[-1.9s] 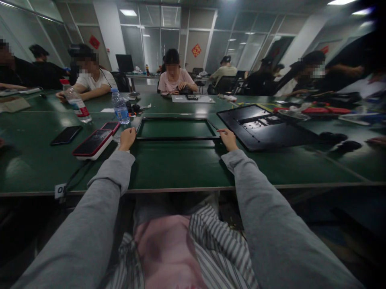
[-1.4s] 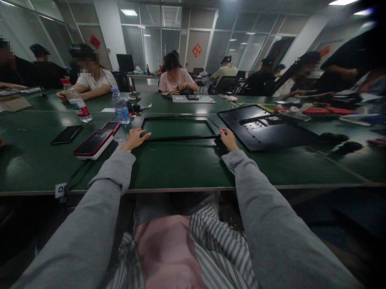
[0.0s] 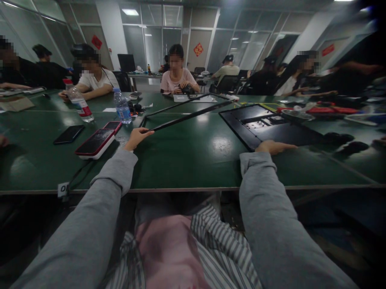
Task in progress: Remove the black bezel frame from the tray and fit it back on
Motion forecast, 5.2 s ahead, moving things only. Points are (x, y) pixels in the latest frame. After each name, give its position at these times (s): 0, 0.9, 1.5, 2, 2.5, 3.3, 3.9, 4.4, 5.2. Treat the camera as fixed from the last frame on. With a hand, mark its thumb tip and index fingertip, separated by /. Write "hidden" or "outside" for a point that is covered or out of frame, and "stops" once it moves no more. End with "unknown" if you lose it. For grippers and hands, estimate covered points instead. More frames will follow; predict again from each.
black bezel frame: (188, 112) (181, 87) (184, 110) (182, 117) (181, 123) stops
black plastic tray: (267, 126) (212, 125) (181, 124) stops
left hand: (153, 132)/(150, 132) (149, 124)/(146, 126) (156, 132)/(151, 128) (153, 137)/(149, 133) (154, 138)/(150, 135) (144, 132)/(142, 131) stops

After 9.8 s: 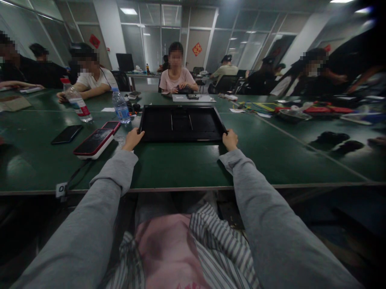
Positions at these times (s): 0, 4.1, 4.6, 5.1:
black bezel frame: (182, 124) (184, 109) (178, 123) (178, 130)
black plastic tray: (182, 124) (262, 125) stops
left hand: (143, 132)/(140, 131) (136, 120)/(133, 119) (136, 130)/(135, 128) (139, 134)/(137, 133)
right hand: (225, 134)/(226, 131) (229, 121)/(238, 110) (220, 133)/(222, 130) (220, 136)/(220, 135)

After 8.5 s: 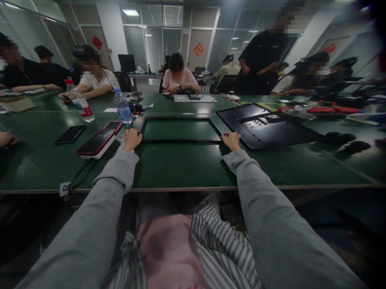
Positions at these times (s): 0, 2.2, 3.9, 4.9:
black bezel frame: (180, 129) (183, 128) (181, 109) (185, 121)
black plastic tray: (265, 125) (265, 125) hidden (183, 124)
left hand: (141, 134)/(141, 132) (158, 140)/(154, 139) (150, 129)/(147, 128) (156, 135)/(152, 132)
right hand: (222, 136)/(223, 136) (242, 133)/(248, 127) unknown

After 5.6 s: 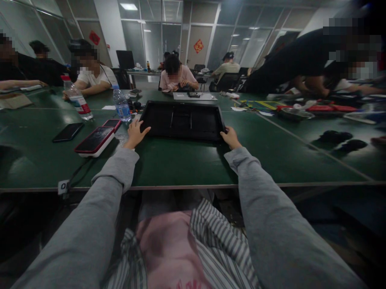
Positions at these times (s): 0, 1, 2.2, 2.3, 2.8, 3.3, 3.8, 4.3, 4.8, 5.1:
left hand: (150, 128)/(145, 125) (145, 130)/(143, 127) (143, 130)/(141, 127) (143, 130)/(141, 127) (144, 131)/(141, 127) (139, 127)/(136, 128) (139, 127)/(136, 128) (139, 127)/(137, 128) (141, 128)/(136, 128) (147, 130)/(137, 127)
right hand: (221, 133)/(223, 127) (226, 132)/(225, 128) (228, 131)/(227, 127) (228, 131)/(227, 127) (227, 133)/(227, 129) (224, 133)/(224, 129) stops

